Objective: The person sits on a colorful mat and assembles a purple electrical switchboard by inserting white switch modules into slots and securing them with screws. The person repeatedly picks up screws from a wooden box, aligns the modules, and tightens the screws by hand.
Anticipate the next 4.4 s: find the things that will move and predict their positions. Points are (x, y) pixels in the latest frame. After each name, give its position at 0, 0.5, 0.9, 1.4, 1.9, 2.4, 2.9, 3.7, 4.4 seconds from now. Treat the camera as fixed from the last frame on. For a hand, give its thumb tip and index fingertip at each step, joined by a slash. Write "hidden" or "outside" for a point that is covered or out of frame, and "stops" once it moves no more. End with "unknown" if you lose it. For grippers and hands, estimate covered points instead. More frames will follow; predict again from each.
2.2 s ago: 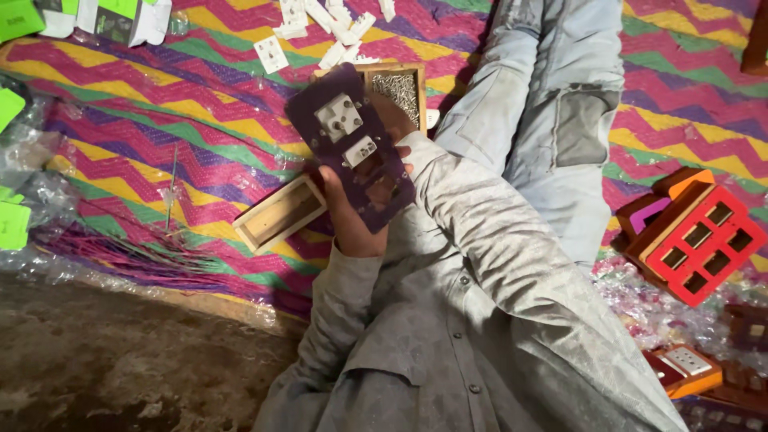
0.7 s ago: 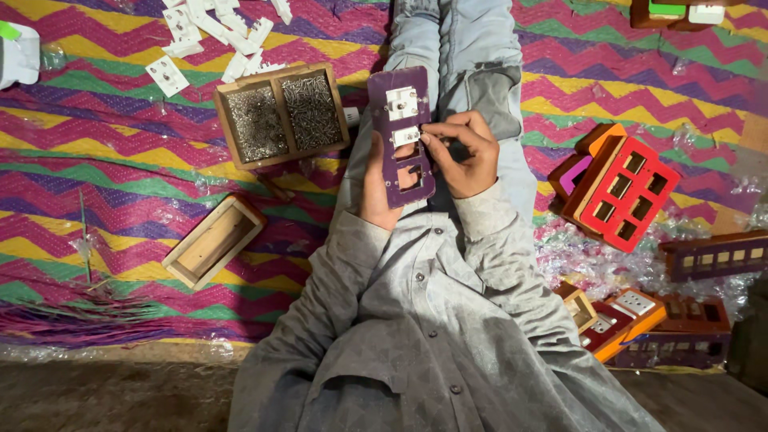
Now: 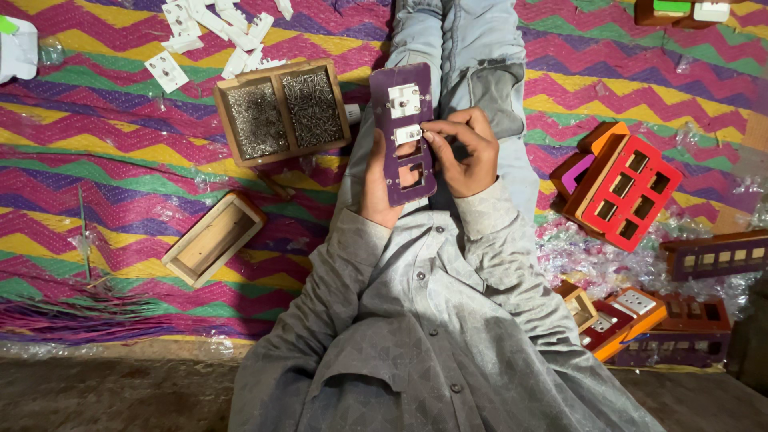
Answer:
right hand: (430, 136)/(430, 123) (427, 137)/(433, 125) (428, 134)/(433, 125) (428, 134)/(430, 125) (425, 137)/(428, 126) (422, 142)/(435, 127) (431, 138)/(436, 130) (427, 140)/(440, 124) (417, 151)/(422, 139)

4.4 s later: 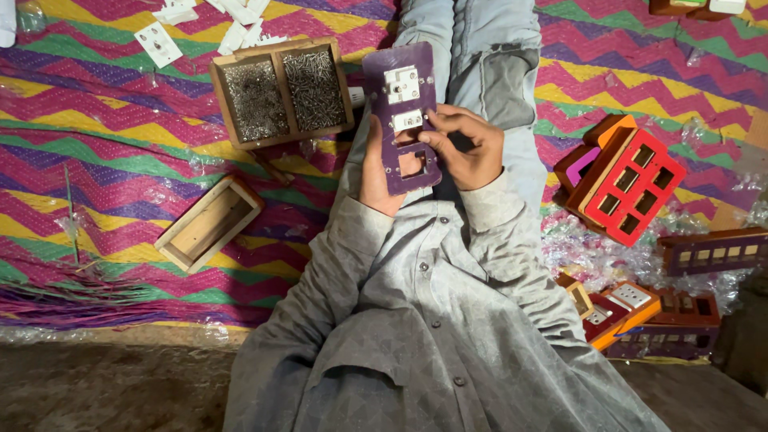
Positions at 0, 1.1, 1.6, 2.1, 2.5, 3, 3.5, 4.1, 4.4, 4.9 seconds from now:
purple switchboard plate: (402, 119) (403, 116) (404, 115) (406, 117) (405, 116) (405, 116) (404, 116) (448, 118) (449, 113) (425, 139)
left hand: (367, 116)/(422, 107) (366, 117)/(423, 106) (370, 119)/(420, 111) (375, 122)/(424, 112) (372, 122)/(418, 106) (372, 122)/(423, 112) (371, 121)/(424, 111) (376, 139)/(413, 91) (398, 128)/(404, 88) (445, 137)/(440, 121)
right hand: (424, 138)/(429, 125) (423, 138)/(433, 112) (422, 138)/(432, 115) (425, 135)/(435, 117) (425, 136)/(432, 113) (427, 135)/(432, 116) (428, 134)/(434, 114) (487, 106)/(462, 84) (489, 94)/(462, 98) (449, 118)/(440, 111)

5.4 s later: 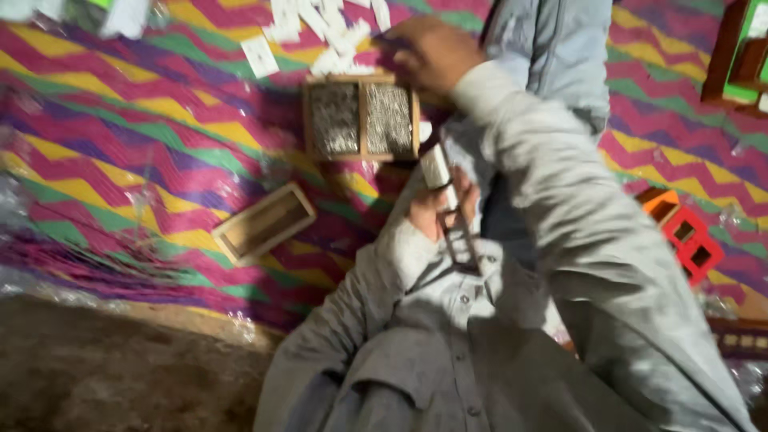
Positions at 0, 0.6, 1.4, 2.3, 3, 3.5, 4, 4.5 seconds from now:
purple switchboard plate: (450, 202) (433, 204) (462, 175) (481, 172) (489, 171) (486, 172) (488, 161) (490, 163)
white switch module: hidden (405, 42) (544, 130) (510, 194) (512, 183) (496, 184) (497, 166) (499, 169)
left hand: (445, 195)/(466, 184) (424, 199)/(446, 189) (447, 163)/(450, 151) (471, 176)/(476, 163) (489, 196)/(488, 173) (494, 191)/(490, 161) (467, 180)/(500, 182) (478, 181)/(510, 194)
right hand: (395, 60)/(389, 36) (386, 56)/(393, 30) (552, 133)/(545, 103) (522, 197)/(524, 183) (517, 190)/(535, 175) (522, 165)/(530, 146) (370, 136)/(374, 138) (368, 127)/(372, 130)

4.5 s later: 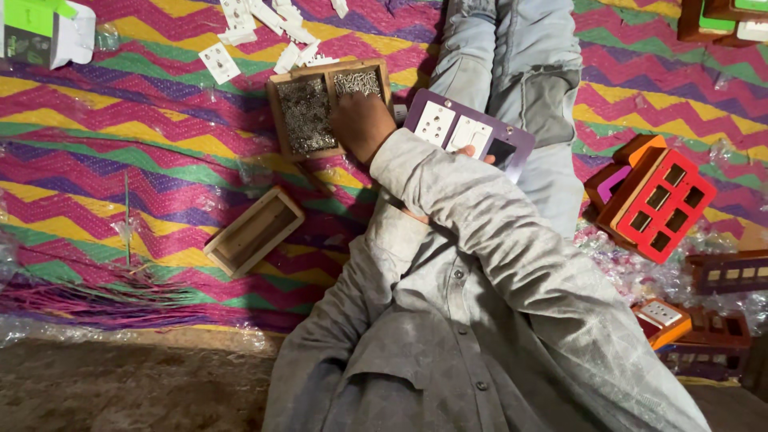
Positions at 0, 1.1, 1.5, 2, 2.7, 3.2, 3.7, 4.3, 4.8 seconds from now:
purple switchboard plate: (469, 136) (470, 150) (472, 153) (470, 155) (462, 149) (465, 154) (463, 154) (461, 154) (454, 144)
white switch module: (479, 140) (487, 161) (488, 162) (485, 164) (479, 162) (481, 165) (479, 166) (477, 165) (470, 156)
left hand: (459, 156)/(494, 164) (481, 173)/(486, 150) (479, 176)/(485, 151) (478, 179)/(484, 154) (474, 173)/(477, 148) (476, 176)/(479, 153) (472, 178)/(477, 155) (476, 175)/(476, 152) (468, 164)/(469, 143)
right hand: (340, 118)/(345, 120) (514, 150)/(516, 148) (501, 154)/(518, 143) (495, 157)/(523, 142) (495, 153)/(499, 149) (502, 162)/(500, 152) (501, 160)/(498, 154) (499, 165)/(496, 157) (498, 152)/(502, 143)

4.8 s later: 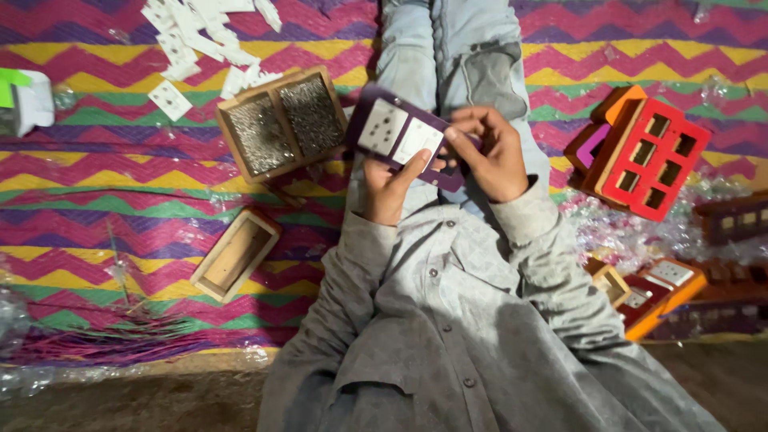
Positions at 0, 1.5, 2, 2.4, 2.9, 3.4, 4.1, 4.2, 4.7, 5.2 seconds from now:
purple switchboard plate: (408, 137) (183, 193) (242, 181) (298, 167) (413, 129) (409, 129) (413, 131) (413, 131) (418, 130) (401, 128)
white switch module: (427, 145) (197, 199) (246, 183) (299, 166) (412, 126) (409, 126) (413, 127) (414, 128) (419, 132) (400, 125)
left hand: (426, 154)/(424, 133) (194, 235)/(191, 181) (211, 215)/(254, 166) (262, 185)/(298, 145) (382, 131)/(424, 122) (379, 130)/(416, 123) (389, 135)/(412, 124) (392, 134)/(413, 127) (404, 141)/(416, 134) (372, 133)/(399, 116)
right hand: (454, 137)/(457, 126) (280, 147)/(275, 142) (278, 141)/(271, 136) (333, 101)/(334, 93) (434, 129)/(435, 118) (428, 127)/(427, 116) (429, 127)/(433, 117) (430, 127)/(435, 117) (432, 124)/(441, 125) (437, 127)/(430, 110)

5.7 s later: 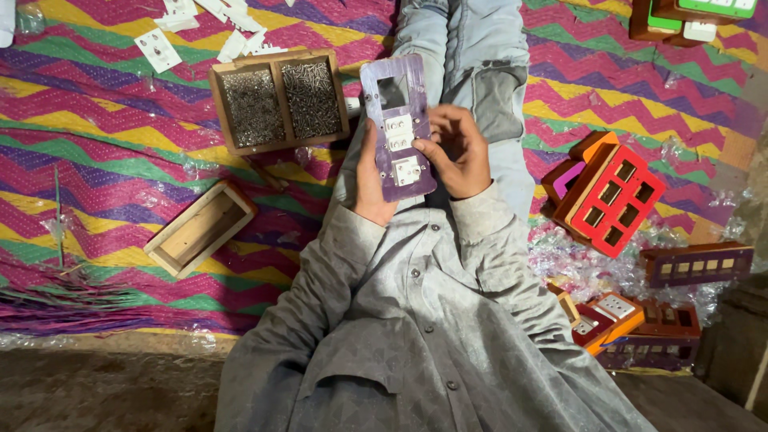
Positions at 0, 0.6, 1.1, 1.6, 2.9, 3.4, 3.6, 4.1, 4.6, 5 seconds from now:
purple switchboard plate: (398, 127) (399, 128) (397, 127) (397, 127) (455, 128) (437, 140) (436, 139) (440, 138) stops
left hand: (366, 126)/(406, 119) (367, 124)/(401, 115) (366, 124)/(401, 115) (366, 124)/(403, 112) (456, 144)/(446, 136) (404, 183)/(403, 170) (405, 182)/(403, 170) (426, 166)/(421, 154) (434, 161)/(427, 150) (438, 160)/(430, 149)
right hand: (419, 145)/(426, 125) (422, 138)/(424, 134) (425, 139)/(430, 121) (424, 135)/(425, 126) (352, 148)/(347, 121) (300, 122)/(308, 124) (302, 117)/(304, 117) (314, 116)/(311, 107) (315, 117)/(316, 105) (300, 110)/(305, 104)

